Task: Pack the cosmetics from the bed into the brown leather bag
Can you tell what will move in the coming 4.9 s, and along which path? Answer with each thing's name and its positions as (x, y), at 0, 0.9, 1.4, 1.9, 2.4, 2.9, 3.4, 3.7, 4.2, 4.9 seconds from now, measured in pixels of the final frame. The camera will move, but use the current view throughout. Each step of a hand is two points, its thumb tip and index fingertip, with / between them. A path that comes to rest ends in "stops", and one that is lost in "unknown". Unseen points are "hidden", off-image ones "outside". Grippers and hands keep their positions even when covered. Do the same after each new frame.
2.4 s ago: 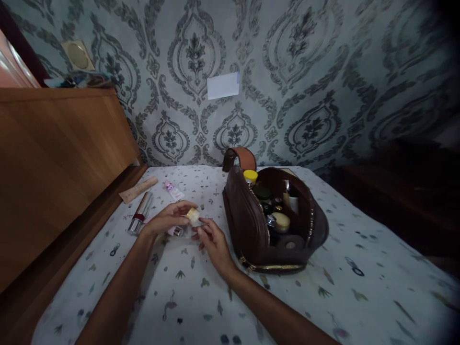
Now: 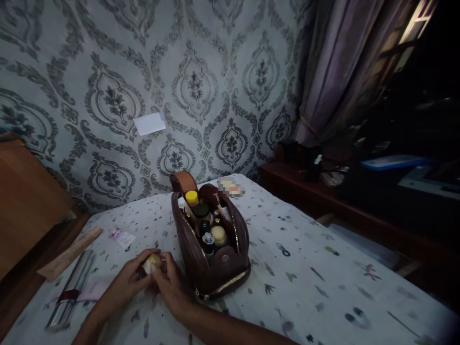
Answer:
small jar with gold lid: (152, 264) (167, 260) (158, 266) (143, 231) (203, 183) (205, 193) (208, 200) stops
left hand: (156, 270)/(161, 252) (155, 274)/(152, 250) unknown
right hand: (152, 264)/(153, 259) (152, 270)/(154, 258) (137, 285)/(143, 255) (133, 244)/(137, 225) (204, 190)/(201, 183) (210, 197)/(205, 193) (208, 198)/(204, 192) (207, 200)/(205, 192) (211, 202)/(205, 194) (211, 202)/(204, 194)

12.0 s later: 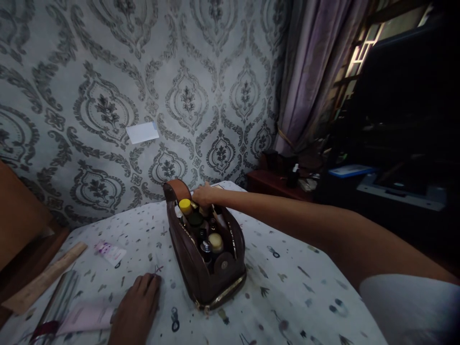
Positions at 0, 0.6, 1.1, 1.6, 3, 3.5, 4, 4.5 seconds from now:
white and pink printed tube: (110, 252) (110, 252) (110, 252) (110, 252) (110, 252) (110, 252) (114, 259) (143, 278)
left hand: (147, 294)/(159, 279) (149, 291)/(159, 279) (147, 293)/(159, 279) (149, 292)/(159, 279) (150, 293)/(160, 284) (111, 262)/(113, 251) (101, 267)/(119, 250) (133, 285)/(143, 268)

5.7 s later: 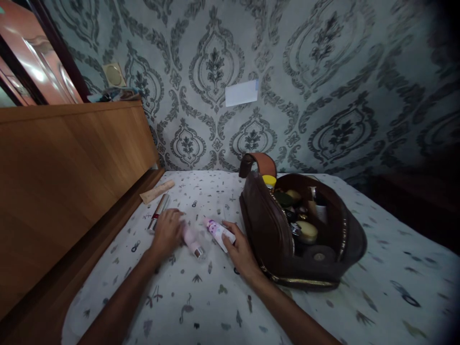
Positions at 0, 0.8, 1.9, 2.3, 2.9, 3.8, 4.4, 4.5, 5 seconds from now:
pale pink tube with silver cap: (193, 241) (192, 251) stops
long beige tube: (157, 192) (159, 190) (172, 201) stops
silver cylinder with red band: (158, 212) (158, 212) (174, 214) (177, 209) (171, 217) stops
left hand: (182, 224)/(185, 218) (161, 197)/(158, 191) (170, 218)/(170, 211) (170, 224)/(177, 214) (185, 236)/(196, 232) (201, 222)/(200, 215) stops

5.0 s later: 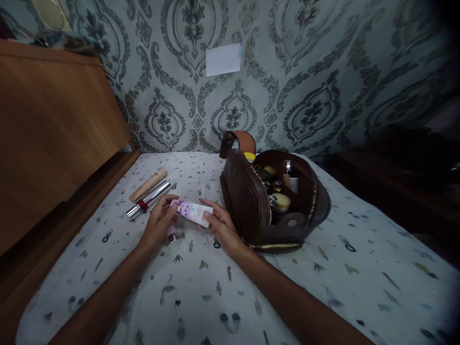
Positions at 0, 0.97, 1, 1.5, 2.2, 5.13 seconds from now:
white and pink printed tube: (193, 212) (193, 210) (193, 210) (191, 206) (206, 201) (271, 150)
left hand: (178, 202)/(179, 198) (176, 201)/(178, 198) (175, 201)/(178, 198) (170, 198)/(174, 195) (188, 225)/(188, 230) (251, 266)/(242, 267)
right hand: (203, 211)/(198, 199) (203, 210)/(199, 198) (203, 209)/(199, 198) (202, 202)/(196, 194) (224, 197)/(212, 190) (278, 138)/(269, 140)

